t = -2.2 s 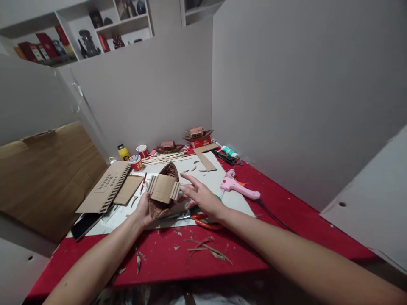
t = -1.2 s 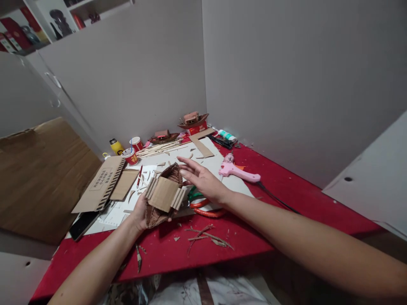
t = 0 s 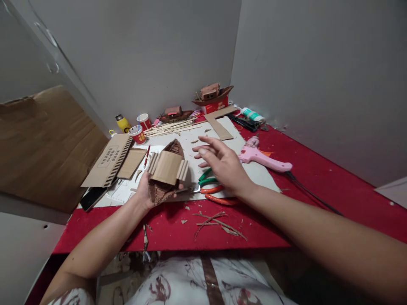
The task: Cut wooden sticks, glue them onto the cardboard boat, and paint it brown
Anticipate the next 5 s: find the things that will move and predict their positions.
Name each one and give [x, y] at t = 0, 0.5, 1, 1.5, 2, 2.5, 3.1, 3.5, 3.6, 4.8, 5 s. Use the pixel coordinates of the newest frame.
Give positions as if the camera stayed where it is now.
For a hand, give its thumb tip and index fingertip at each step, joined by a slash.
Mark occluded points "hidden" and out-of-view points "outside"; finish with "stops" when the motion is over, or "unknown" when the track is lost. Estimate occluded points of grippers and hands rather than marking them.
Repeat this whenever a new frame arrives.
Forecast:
cardboard boat with plain tan roof: [167, 170] [163, 167] [164, 169] [168, 172] [167, 158] [179, 156] [185, 156] stops
long wooden stick: hidden hidden hidden hidden hidden hidden hidden hidden hidden [182, 178] [181, 187]
left hand: [159, 167]/[177, 166] [151, 163]/[170, 162] [149, 163]/[169, 160] [153, 163]/[173, 162] [140, 156]/[152, 154] [138, 153]/[142, 152] [156, 170]/[157, 165] [159, 171]/[155, 172] [159, 172]/[155, 172] [176, 184]/[182, 188] [182, 190]/[186, 196]
right hand: [198, 149]/[195, 138] [169, 205]/[157, 185] [171, 208]/[155, 191] [171, 204]/[157, 197] [181, 173]/[182, 174] [197, 161]/[196, 163] [202, 158]/[201, 153] [203, 160]/[200, 156] [203, 159]/[200, 154] [186, 176]/[181, 166] [183, 191]/[182, 188]

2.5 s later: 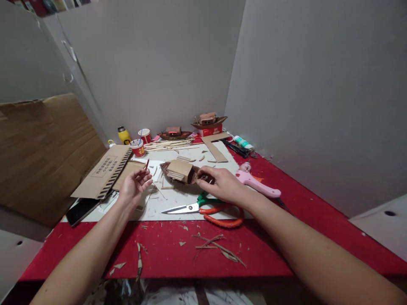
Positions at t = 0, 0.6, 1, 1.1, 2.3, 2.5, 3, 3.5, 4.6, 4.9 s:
long wooden stick: hidden hidden hidden hidden [186, 195] [184, 206] [183, 212] [182, 211] [166, 175] [163, 171]
left hand: [140, 165]/[143, 165] [157, 184]/[158, 180] [160, 186]/[157, 187] [160, 187]/[156, 187] [181, 201]/[185, 206] [186, 208]/[188, 215] [181, 215]/[180, 227] [178, 214]/[180, 224] [163, 183]/[166, 189] [160, 180]/[165, 183]
right hand: [199, 180]/[197, 181] [204, 178]/[202, 172] [204, 180]/[201, 175] [205, 178]/[201, 174] [191, 194]/[186, 184] [187, 209]/[184, 206] [193, 217]/[191, 221] [194, 217]/[190, 220] [215, 207]/[210, 203] [219, 210]/[214, 209]

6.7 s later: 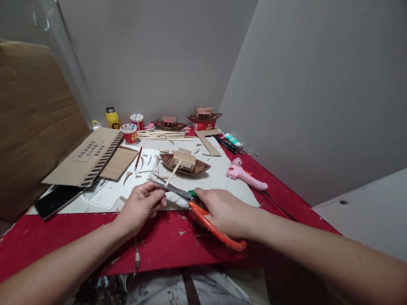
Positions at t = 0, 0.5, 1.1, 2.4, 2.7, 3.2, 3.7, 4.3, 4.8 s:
scissors with green and orange handles: [188, 197] [185, 195] [185, 199] [199, 201] [193, 198] [193, 194] stops
long wooden stick: [171, 176] [170, 174] [170, 179] [146, 162] [166, 172] [181, 225] [190, 269] [198, 248] [136, 161]
left hand: [172, 188]/[166, 194] [170, 191]/[164, 199] [172, 193]/[164, 199] [154, 170]/[153, 174] [165, 184]/[167, 190] [168, 228]/[173, 242] [190, 268]/[190, 290] [205, 243]/[202, 271] [146, 165]/[144, 168]
right hand: [193, 209]/[198, 208] [191, 208]/[194, 205] [192, 212]/[197, 212] [207, 209]/[218, 210] [205, 204]/[203, 190] [188, 231]/[194, 236] [203, 277]/[219, 284] [217, 260]/[227, 273] [235, 131]/[218, 156]

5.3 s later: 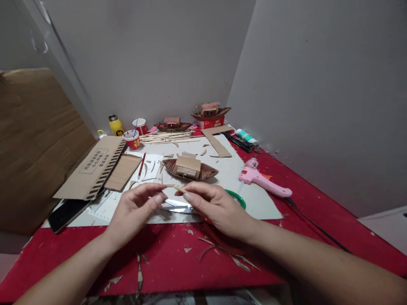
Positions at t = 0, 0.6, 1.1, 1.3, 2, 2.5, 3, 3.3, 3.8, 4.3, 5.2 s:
short wooden stick piece: [175, 187] [168, 199] [180, 209] [181, 215] [171, 221] [164, 208] [168, 214] [170, 226] [180, 220] [172, 221] [176, 218]
left hand: [163, 195]/[163, 188] [157, 198]/[159, 199] [167, 223]/[182, 220] [168, 229]/[180, 232] [169, 224]/[180, 214] [161, 208]/[167, 208] [166, 215]/[175, 215] [168, 228]/[180, 229] [171, 231]/[180, 225] [171, 231]/[180, 214] [176, 225]/[186, 209]
right hand: [183, 194]/[177, 202] [179, 206]/[179, 216] [181, 211]/[186, 218] [182, 215]/[184, 219] [173, 201]/[178, 226] [171, 206]/[177, 229] [169, 211]/[177, 226] [174, 224]/[179, 229] [182, 231]/[175, 225] [172, 208]/[180, 228] [176, 221]/[184, 232]

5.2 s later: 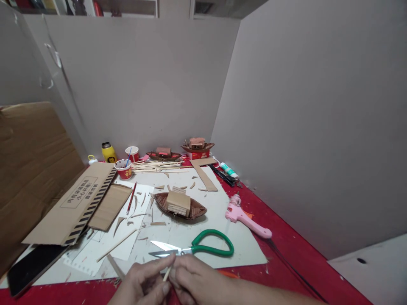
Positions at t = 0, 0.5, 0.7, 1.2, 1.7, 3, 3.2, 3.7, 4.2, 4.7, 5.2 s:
short wooden stick piece: [168, 272] [169, 269] [169, 270] [170, 268] [169, 275] [157, 248] [169, 260] [170, 257] [170, 250] [169, 259] [170, 258]
left hand: [169, 284]/[178, 258] [169, 280]/[177, 254] [170, 282]/[179, 256] [169, 283]/[178, 256] [171, 284]/[181, 259] [161, 253]/[158, 268] [168, 264]/[163, 277] [169, 262]/[165, 276] [168, 261]/[169, 267] [171, 268]/[177, 282] [171, 266]/[168, 280]
right hand: [169, 276]/[177, 292] [168, 273]/[179, 294] [167, 274]/[178, 295] [170, 275]/[179, 289] [166, 278]/[174, 297] [164, 262]/[169, 277] [162, 263]/[174, 280] [167, 250]/[172, 266] [169, 247]/[174, 262] [169, 258]/[176, 274] [176, 261]/[184, 274]

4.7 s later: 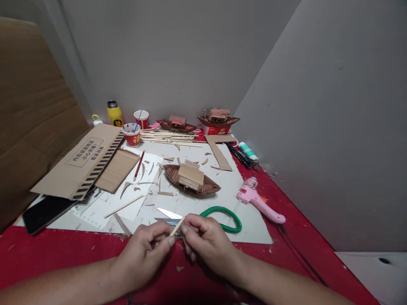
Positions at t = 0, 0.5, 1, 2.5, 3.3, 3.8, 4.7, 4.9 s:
scissors with green and orange handles: [195, 219] [195, 219] [195, 219] [195, 219] [195, 219] [194, 226] [208, 227] [194, 223]
short wooden stick piece: [177, 227] [178, 226] [173, 219] [177, 235] [171, 227] [143, 192] [138, 190] [141, 193]
left hand: [179, 236]/[183, 248] [180, 235]/[174, 245] [172, 223]/[175, 232] [180, 237]/[178, 241] [175, 225]/[175, 230] [149, 192]/[145, 187] [141, 188]/[136, 184] [143, 189]/[138, 184]
right hand: [177, 226]/[182, 240] [183, 229]/[191, 242] [188, 220]/[197, 238] [185, 236]/[181, 242] [180, 232]/[182, 255] [221, 244]/[206, 222] [211, 256]/[223, 246] [197, 247]/[200, 231]

